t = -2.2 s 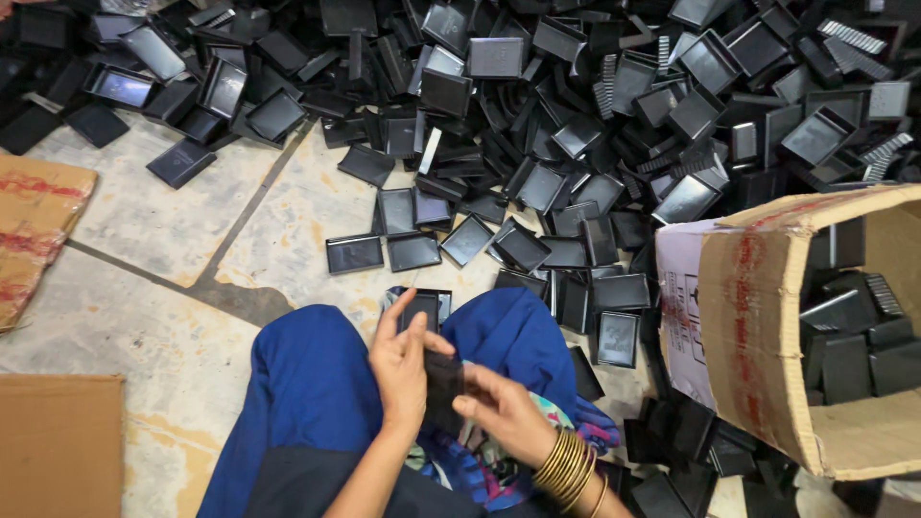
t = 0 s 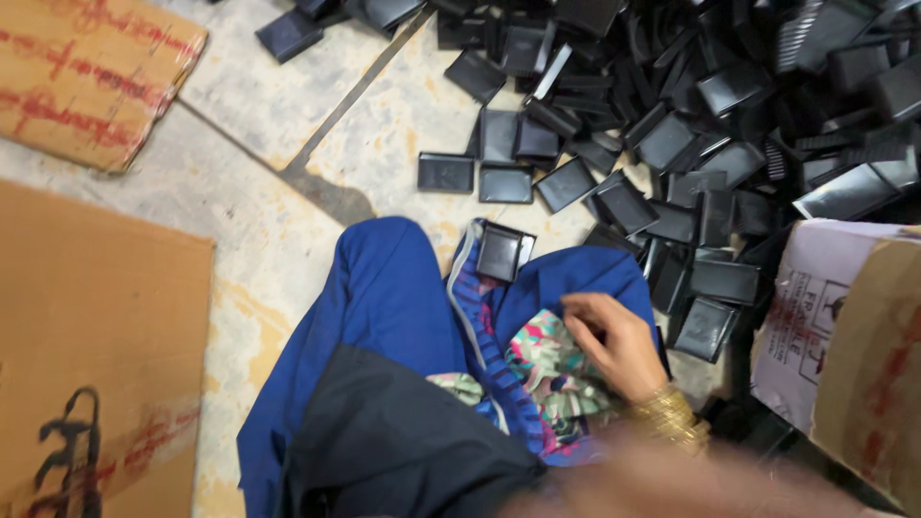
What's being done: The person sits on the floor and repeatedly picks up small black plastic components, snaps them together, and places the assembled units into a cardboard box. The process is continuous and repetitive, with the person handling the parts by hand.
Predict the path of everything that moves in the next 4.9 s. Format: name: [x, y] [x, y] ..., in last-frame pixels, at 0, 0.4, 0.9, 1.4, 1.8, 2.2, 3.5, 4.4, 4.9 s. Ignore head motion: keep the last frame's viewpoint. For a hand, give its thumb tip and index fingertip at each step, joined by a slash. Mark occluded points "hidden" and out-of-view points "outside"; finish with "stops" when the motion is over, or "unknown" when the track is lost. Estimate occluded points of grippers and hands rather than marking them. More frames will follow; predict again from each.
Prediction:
black plastic case half: [504, 253] [501, 255] [488, 261] [452, 249] [527, 295] [533, 300] outside outside hidden
black plastic case half: hidden hidden [494, 260] [582, 330] [644, 302] [540, 300] outside outside hidden
black plastic case half: [705, 329] [705, 329] [705, 329] [705, 329] [705, 329] [705, 329] [705, 329] [688, 258] [548, 318]
black plastic case half: [724, 281] [724, 281] [724, 281] [724, 281] [724, 281] [724, 281] [724, 281] [684, 247] [554, 305]
left hand: [544, 472]/[693, 433] [467, 175]/[461, 185] [487, 256]/[469, 242] [446, 254]/[458, 215] [494, 252]/[527, 233] [513, 266]/[542, 246] [553, 306]/[536, 324] [544, 297]/[535, 306] [515, 266]/[547, 274]
right hand: [566, 331]/[565, 303] [494, 278]/[514, 224] [514, 244]/[516, 221] [594, 357]/[610, 325] [632, 322]/[680, 293] [533, 330]/[569, 268] [729, 332]/[723, 293] [679, 264]/[703, 229] [580, 308]/[579, 293]

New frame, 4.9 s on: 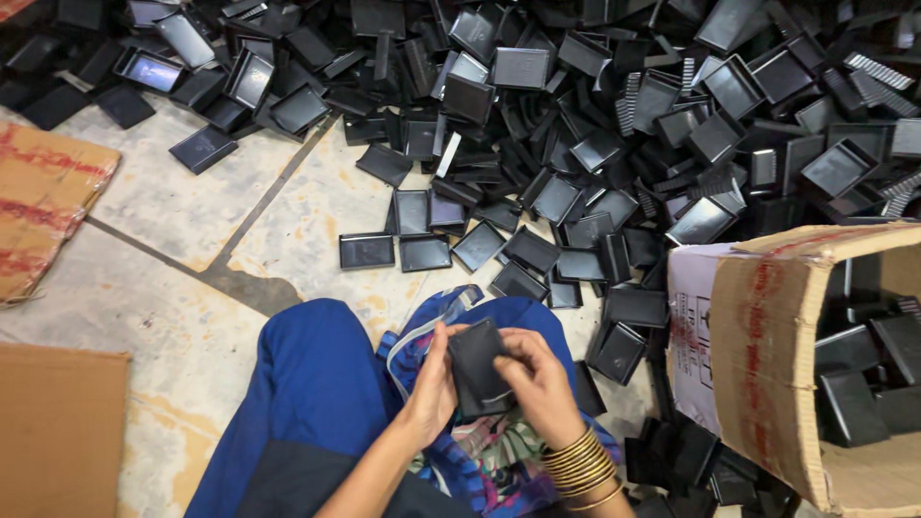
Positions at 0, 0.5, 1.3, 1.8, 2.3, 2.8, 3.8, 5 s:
black plastic case half: [475, 374] [454, 368] [455, 358] [429, 418] hidden hidden hidden hidden
black plastic case half: [482, 360] [464, 366] [461, 358] [440, 414] hidden hidden hidden hidden
left hand: [439, 329]/[473, 331] [449, 333]/[463, 317] [421, 325]/[449, 305] [374, 345]/[394, 381] [354, 340]/[383, 345] [381, 326]/[394, 330] [410, 334]/[418, 337] [463, 348]/[489, 350]
right hand: [504, 358]/[502, 345] [460, 401]/[475, 383] [449, 387]/[472, 321] [440, 448]/[449, 412] outside/[657, 506] [584, 444]/[580, 442] [608, 424]/[623, 426] [629, 374]/[630, 339]

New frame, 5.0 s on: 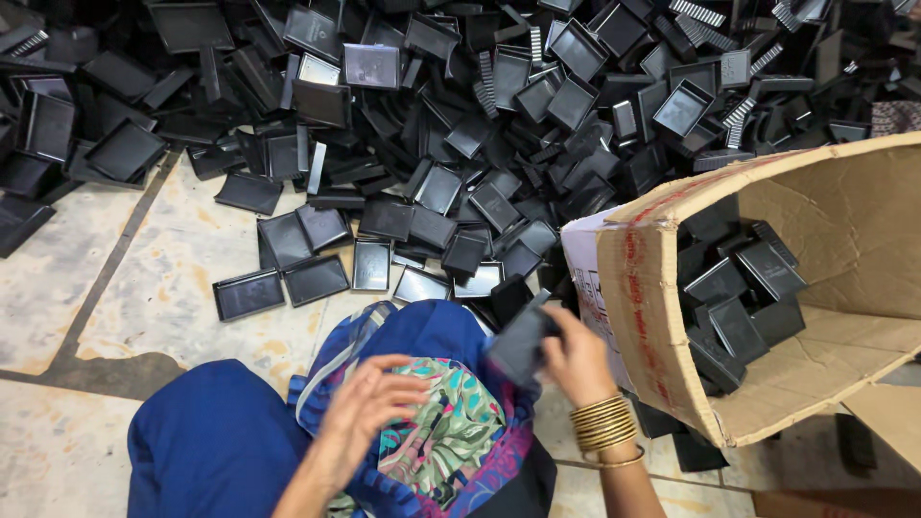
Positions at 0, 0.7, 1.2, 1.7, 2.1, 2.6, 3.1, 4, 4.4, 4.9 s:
black plastic case half: [521, 342] [371, 377] [368, 369] [377, 375] [372, 375] [378, 375] [379, 371] [538, 354] hidden hidden
black plastic case half: hidden [540, 267] [446, 378] [409, 388] [427, 389] [408, 353] [389, 367] [538, 354] hidden hidden
left hand: [371, 369]/[404, 361] [340, 347]/[379, 338] [337, 342]/[367, 323] [346, 349]/[374, 328] [341, 349]/[366, 328] [353, 352]/[373, 328] [353, 352]/[376, 325] [390, 410]/[385, 410] outside/[501, 516] outside/[511, 511]
right hand: [547, 342]/[541, 309] [543, 279]/[550, 253] [442, 415]/[460, 365] [391, 411]/[411, 332] [417, 422]/[439, 337] [407, 385]/[426, 309] [384, 402]/[394, 331] [555, 380]/[532, 363] [449, 447]/[441, 399] [442, 428]/[444, 404]

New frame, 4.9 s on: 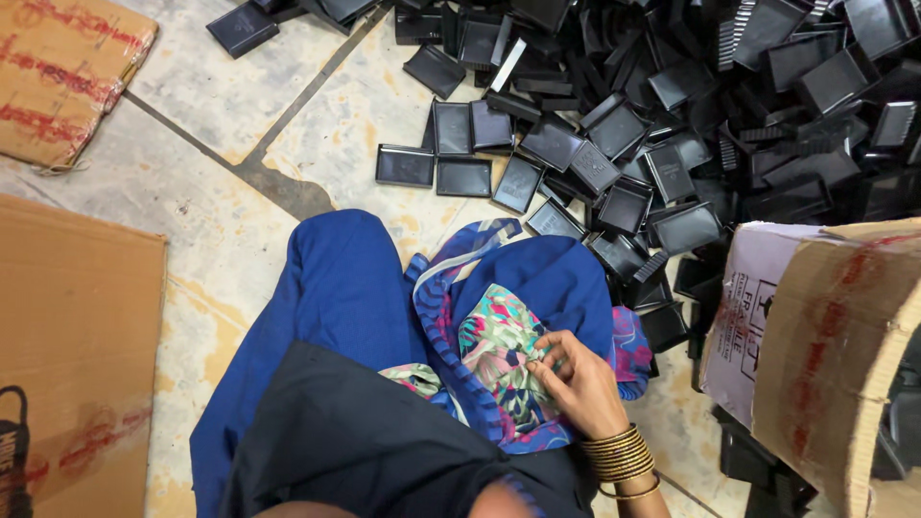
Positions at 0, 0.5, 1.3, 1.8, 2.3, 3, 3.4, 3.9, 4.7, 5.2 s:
black plastic case half: hidden hidden hidden hidden hidden hidden hidden [632, 180] [593, 167] [585, 175]
black plastic case half: hidden hidden hidden hidden hidden hidden hidden [563, 139] [563, 139] [578, 169]
left hand: [572, 491]/[570, 471] [573, 484]/[576, 462] [589, 488]/[606, 461] [337, 271]/[333, 257] [324, 247]/[318, 250] [65, 330]/[257, 291] [177, 366]/[332, 382] [392, 293]/[425, 257] [464, 183]/[479, 197] [478, 203]/[496, 207]
right hand: [530, 367]/[540, 348] [532, 364]/[542, 346] [529, 360]/[538, 348] [572, 345]/[592, 314] [579, 280]/[600, 250] [586, 309]/[604, 282] [663, 366]/[630, 343] [829, 388]/[781, 322] [583, 219]/[590, 178] [587, 197]/[605, 189]

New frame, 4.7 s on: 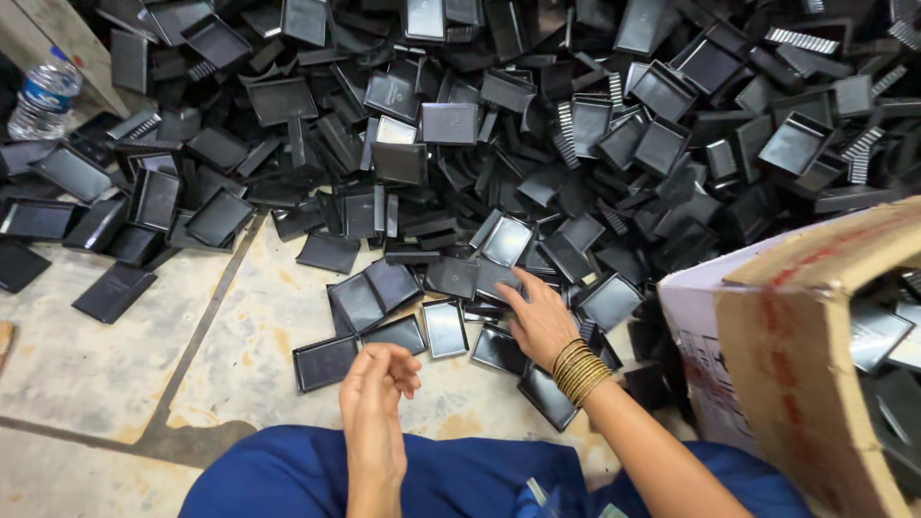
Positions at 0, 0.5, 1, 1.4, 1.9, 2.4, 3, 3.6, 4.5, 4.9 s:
black plastic case half: [497, 282] [492, 292] [434, 372] [431, 376] [432, 383] [423, 386] [434, 390] [439, 426] hidden hidden
black plastic case half: [453, 276] [482, 296] [438, 361] [438, 361] [434, 378] [437, 375] [434, 387] [455, 424] hidden hidden
black plastic case half: hidden hidden [507, 254] [507, 254] [507, 254] [507, 254] [507, 254] [507, 254] [507, 254] [474, 361]
black plastic case half: hidden hidden [477, 297] [477, 297] [477, 297] [477, 297] [477, 297] [482, 298] [487, 300] [509, 303]
left hand: [382, 354]/[402, 360] [404, 364]/[424, 356] [397, 362]/[412, 324] [393, 368]/[409, 333] [395, 368]/[416, 329] [386, 369]/[411, 330] [387, 369]/[390, 337] [367, 379]/[401, 350] [384, 369]/[403, 363] [468, 376]/[439, 343]
right hand: [512, 324]/[500, 287] [506, 304]/[518, 289] [461, 395]/[470, 338] [456, 404]/[470, 335] [445, 429]/[446, 342] [448, 426]/[453, 336] [447, 406]/[449, 357] [460, 456]/[459, 434] [503, 334]/[504, 320] [509, 317]/[504, 331]

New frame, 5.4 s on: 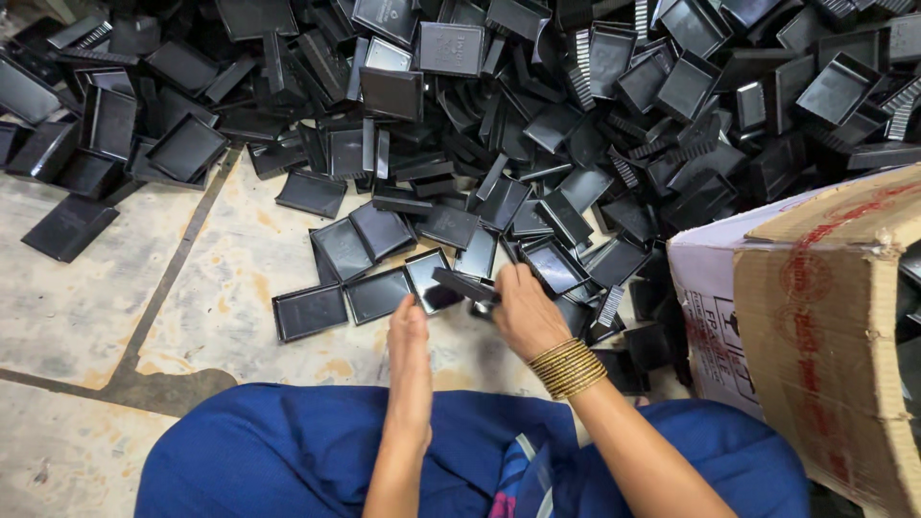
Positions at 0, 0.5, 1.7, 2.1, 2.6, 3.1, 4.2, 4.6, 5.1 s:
black plastic case half: [468, 285] [454, 306] [426, 346] [428, 345] [420, 348] [425, 348] hidden hidden hidden
black plastic case half: [482, 302] hidden [447, 334] [440, 339] [431, 345] [431, 347] hidden hidden hidden
black plastic case half: [554, 265] [554, 265] [554, 265] [554, 265] [554, 265] [554, 265] [532, 257] [390, 345] [377, 339]
black plastic case half: [548, 355] [548, 355] [548, 355] [548, 355] [548, 355] [548, 355] [548, 355] [548, 355] [481, 340]
left hand: [410, 318]/[411, 299] [391, 315]/[405, 300] [388, 313]/[413, 275] [388, 312]/[403, 272] [377, 321]/[395, 279] [351, 327]/[385, 316] [398, 313]/[401, 303] [377, 321]/[369, 293] [326, 321]/[345, 281]
right hand: [494, 312]/[496, 288] [483, 317]/[483, 295] [440, 353]/[461, 291] [436, 359]/[441, 277] [425, 373]/[426, 288] [436, 381]/[435, 335] [536, 284]/[548, 251] [505, 356]/[522, 335] [492, 328]/[500, 300]

